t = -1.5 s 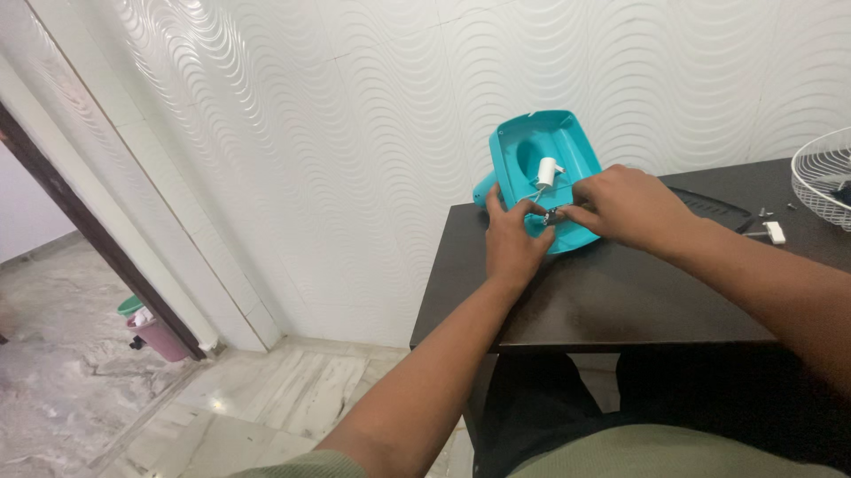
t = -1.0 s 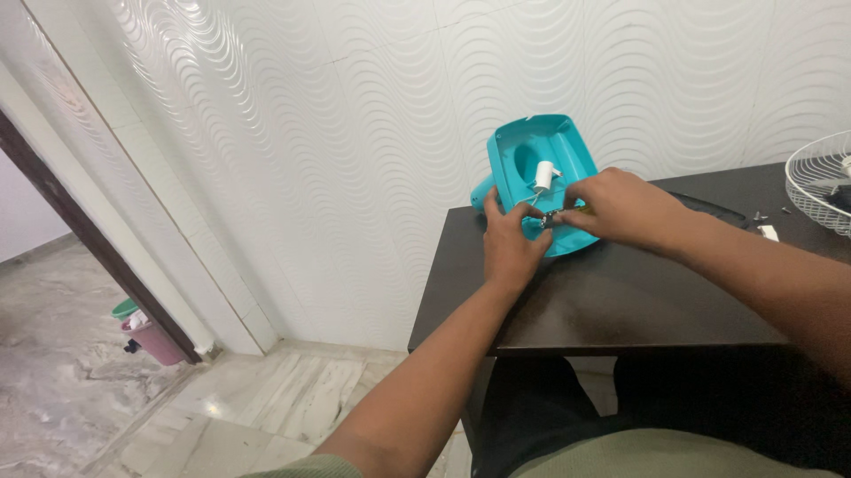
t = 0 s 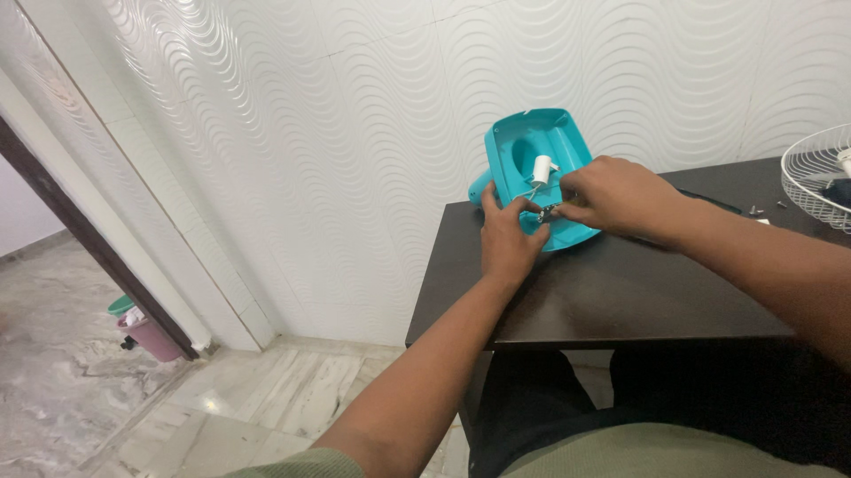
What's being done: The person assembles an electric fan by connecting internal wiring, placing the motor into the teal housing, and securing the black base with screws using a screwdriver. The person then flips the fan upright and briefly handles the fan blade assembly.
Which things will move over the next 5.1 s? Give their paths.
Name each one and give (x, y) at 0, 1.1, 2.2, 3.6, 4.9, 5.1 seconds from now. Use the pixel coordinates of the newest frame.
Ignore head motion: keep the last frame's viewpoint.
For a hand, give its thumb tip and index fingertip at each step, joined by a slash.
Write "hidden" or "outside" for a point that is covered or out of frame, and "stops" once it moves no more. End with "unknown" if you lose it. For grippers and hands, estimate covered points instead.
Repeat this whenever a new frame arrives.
yellow-handled screwdriver: (561, 208) (551, 218) (553, 214) (626, 218) (592, 217) (593, 213)
left hand: (546, 230)/(536, 212) (552, 229)/(536, 216) (549, 230)/(534, 215) (554, 222)/(522, 205) (554, 225)/(524, 226) (552, 230)/(522, 225)
right hand: (561, 218)/(576, 208) (557, 230)/(560, 224) (550, 218)/(566, 213) (611, 223)/(614, 209) (594, 219)/(607, 216) (595, 216)/(607, 209)

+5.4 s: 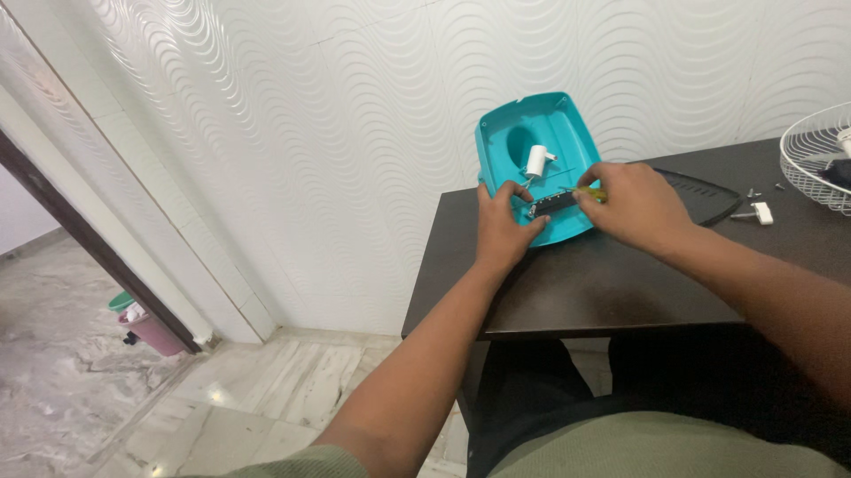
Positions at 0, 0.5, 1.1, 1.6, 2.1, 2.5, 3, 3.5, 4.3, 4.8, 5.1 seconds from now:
yellow-handled screwdriver: (593, 194) (570, 208) (555, 209) (558, 207) (604, 183) (584, 140) (522, 142) (577, 157) (576, 159) (564, 163) (563, 163)
left hand: (545, 222)/(525, 199) (542, 220)/(520, 207) (547, 219)/(522, 216) (546, 217)/(523, 216) (541, 196)/(509, 205) (518, 199)/(514, 168) (532, 194)/(510, 161) (532, 193)/(515, 165) (528, 192)/(516, 166) (522, 198)/(515, 163) (521, 199)/(517, 167)
right hand: (578, 197)/(586, 187) (559, 218)/(559, 206) (553, 219)/(549, 213) (547, 211)/(548, 203) (591, 190)/(593, 180) (576, 150)/(563, 138) (561, 174)/(522, 159) (581, 167)/(579, 154) (585, 162)/(590, 159) (570, 170)/(574, 164) (569, 166)/(575, 157)

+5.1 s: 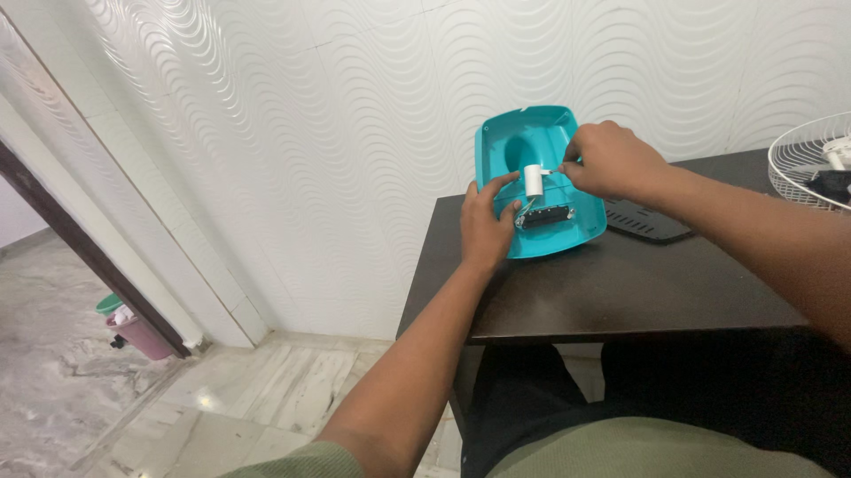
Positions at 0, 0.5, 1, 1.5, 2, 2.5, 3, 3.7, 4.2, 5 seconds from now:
teal fan base housing: (539, 181) (532, 179) (528, 182) (529, 182) (528, 179) (511, 177) (511, 177) (568, 244) (642, 130) (615, 159)
yellow-handled screwdriver: (561, 170) (578, 183) (662, 222) (655, 228) (694, 158) (648, 82) (642, 167) (630, 186) (679, 175) (685, 194)
black vented base plate: (652, 215) (652, 215) (652, 215) (645, 206) (665, 168) (621, 141) (507, 160) (541, 169) (586, 154) (606, 194)
left hand: (519, 205)/(516, 174) (508, 189)/(505, 172) (492, 179)/(455, 146) (493, 178)/(449, 155) (504, 192)/(454, 145) (597, 170)/(581, 133) (483, 181)/(457, 157) (481, 184)/(482, 177) (521, 167)/(522, 172) (538, 164)/(530, 189)
right hand: (567, 173)/(573, 165) (585, 189)/(585, 190) (645, 248)/(669, 217) (647, 236)/(667, 222) (688, 138)/(723, 135) (616, 67)/(640, 61) (610, 166)/(603, 172) (619, 187)/(618, 190) (662, 175)/(665, 180) (677, 163)/(669, 202)

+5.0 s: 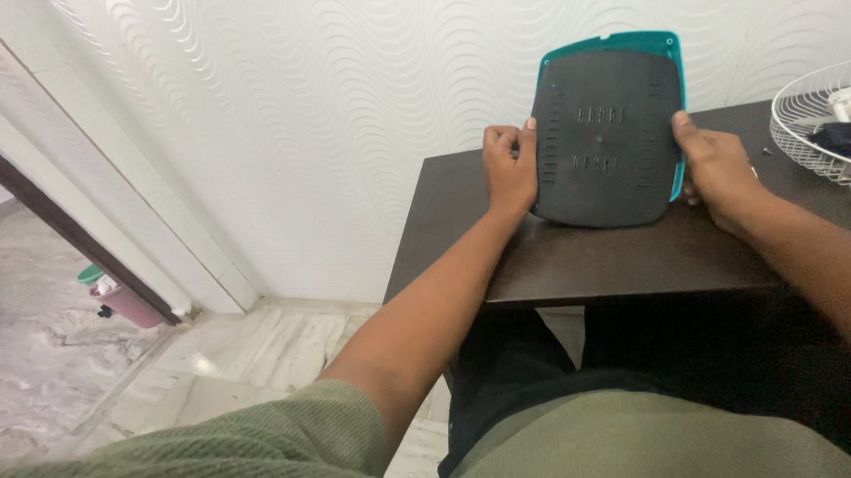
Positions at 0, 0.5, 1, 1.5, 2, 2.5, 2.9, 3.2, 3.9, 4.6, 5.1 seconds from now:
teal fan base housing: (614, 113) (612, 122) (609, 126) (608, 130) (606, 134) (612, 122) (612, 123) (609, 121) (604, 127) (603, 127) (590, 124)
yellow-handled screwdriver: (686, 149) (690, 163) (690, 167) (688, 159) (685, 150) (695, 146) (700, 134) (695, 125) (692, 134) (709, 127) (692, 133)
black vented base plate: (602, 138) (598, 135) (597, 124) (599, 126) (592, 122) (602, 120) (613, 119) (609, 118) (595, 125) (601, 128) (587, 127)
left hand: (532, 121)/(525, 149) (519, 124)/(533, 149) (522, 121)/(528, 144) (517, 124)/(527, 136) (515, 127)/(520, 135) (548, 133)/(518, 107) (541, 120)/(537, 89) (536, 126)/(526, 102) (521, 112)/(532, 113) (543, 117)/(547, 132) (534, 113)/(536, 130)
right hand: (679, 117)/(668, 159) (691, 115)/(659, 147) (688, 116)/(656, 147) (693, 113)/(661, 154) (638, 146)/(647, 135) (660, 132)/(669, 127) (673, 126)/(673, 133) (685, 127)/(672, 134) (667, 142)/(661, 130) (671, 126)/(675, 115) (659, 136)/(666, 112)

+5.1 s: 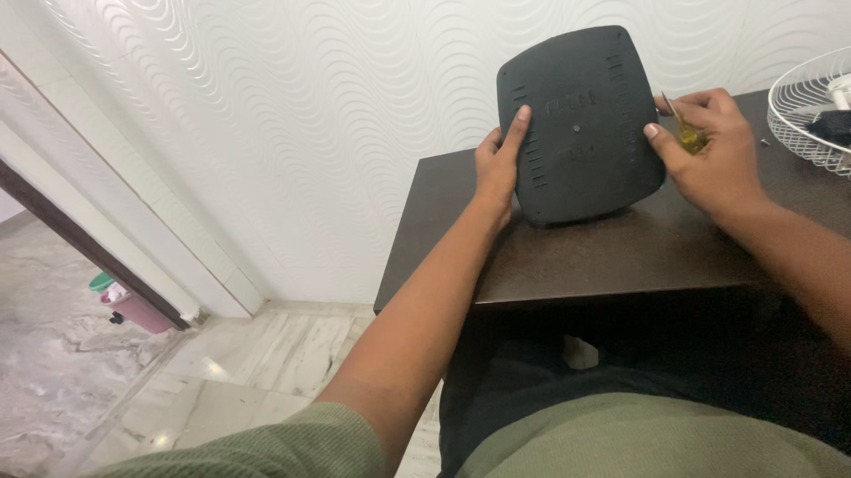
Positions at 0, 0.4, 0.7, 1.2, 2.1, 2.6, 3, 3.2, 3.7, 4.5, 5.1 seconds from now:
teal fan base housing: (581, 123) (572, 121) (573, 123) (588, 204) (580, 133) (581, 128) (580, 128) (584, 124) (582, 128) (580, 60) (578, 64)
yellow-handled screwdriver: (685, 129) (709, 116) (708, 114) (709, 78) (706, 100) (715, 104) (704, 100) (701, 101) (676, 110) (686, 91) (698, 57)
black vented base plate: (578, 126) (584, 131) (589, 137) (585, 104) (583, 121) (580, 125) (578, 125) (577, 125) (577, 127) (594, 113) (591, 124)
left hand: (524, 113)/(528, 130) (534, 118)/(528, 132) (506, 108)/(534, 129) (497, 112)/(528, 121) (495, 110)/(532, 124) (532, 117)/(535, 126) (532, 117)/(533, 132) (530, 117)/(532, 131) (542, 122)/(531, 124) (577, 148)/(538, 113) (536, 113)/(538, 115)
right hand: (652, 133)/(658, 108) (658, 123)/(664, 118) (668, 123)/(665, 120) (668, 87)/(663, 88) (664, 107)/(661, 105) (657, 113)/(662, 108) (649, 116)/(660, 101) (649, 123)/(658, 106) (647, 115)/(640, 112) (636, 113)/(644, 80) (647, 78)/(640, 39)

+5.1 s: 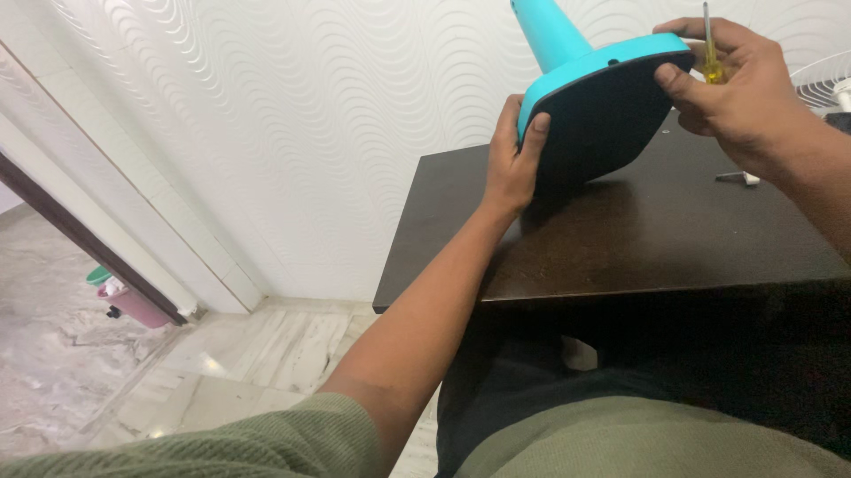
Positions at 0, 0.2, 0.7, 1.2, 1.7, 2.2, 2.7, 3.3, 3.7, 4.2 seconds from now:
teal fan base housing: (589, 64) (580, 54) (565, 126) (566, 129) hidden hidden hidden (589, 135) hidden hidden
yellow-handled screwdriver: (711, 58) (700, 57) (656, 138) (650, 129) (659, 143) (663, 147) (655, 159) (678, 109) (672, 36) (653, 120)
black vented base plate: (601, 125) (597, 117) (559, 126) (562, 123) (564, 130) (559, 130) (556, 130) (584, 135) (590, 135) (569, 126)
left hand: (546, 113)/(547, 115) (545, 109)/(544, 106) (497, 103)/(465, 79) (495, 109)/(479, 78) (498, 110)/(483, 83) (498, 104)/(483, 110) (496, 107)/(479, 116) (558, 131)/(543, 125) (561, 131)/(548, 125) (527, 111)/(524, 122)
right hand: (659, 79)/(653, 40) (654, 80)/(661, 32) (630, 147)/(633, 126) (651, 134)/(630, 134) (634, 148)/(628, 146) (629, 159)/(634, 164) (621, 179)/(633, 168) (656, 109)/(647, 134) (643, 43)/(641, 76) (619, 135)/(628, 138)

